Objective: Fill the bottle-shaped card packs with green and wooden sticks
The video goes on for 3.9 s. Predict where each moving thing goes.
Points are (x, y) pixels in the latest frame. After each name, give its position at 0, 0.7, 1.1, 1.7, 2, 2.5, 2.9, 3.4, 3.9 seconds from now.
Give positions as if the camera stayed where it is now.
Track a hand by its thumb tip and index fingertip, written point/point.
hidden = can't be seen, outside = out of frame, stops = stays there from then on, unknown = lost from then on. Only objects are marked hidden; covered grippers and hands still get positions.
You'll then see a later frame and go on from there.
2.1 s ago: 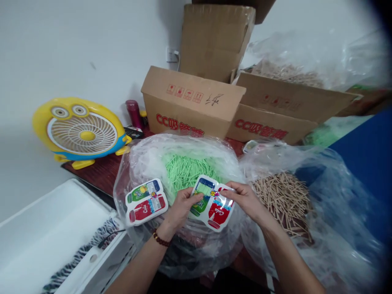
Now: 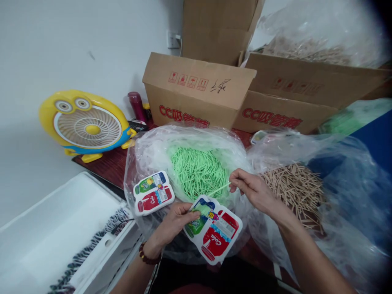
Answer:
bottle-shaped cola print pack: (213, 229) (212, 229) (213, 225) (224, 224) (231, 226) (234, 222) (254, 230) (256, 225) (247, 235)
left hand: (201, 214)/(205, 216) (204, 216)/(207, 218) (207, 215)/(210, 215) (217, 217)/(220, 214) (224, 217)/(225, 217) (228, 204)/(226, 205) (236, 210)/(237, 210) (239, 210)/(235, 212) (249, 221)/(243, 218)
right hand: (232, 180)/(233, 187) (230, 187)/(230, 193) (219, 196)/(216, 201) (224, 201)/(222, 206) (229, 204)/(227, 206) (248, 214)/(249, 221) (262, 214)/(265, 225) (263, 209)/(263, 218) (257, 217)/(258, 225)

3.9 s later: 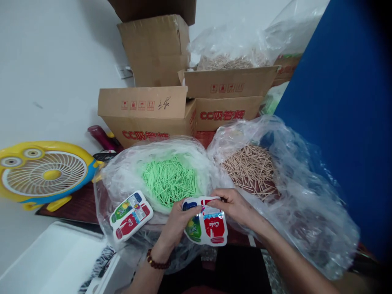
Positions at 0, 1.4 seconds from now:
bottle-shaped cola print pack: (205, 220) (217, 228)
left hand: (204, 208)/(202, 208) (221, 218)/(218, 222)
right hand: (209, 202)/(213, 208) (224, 204)/(229, 211)

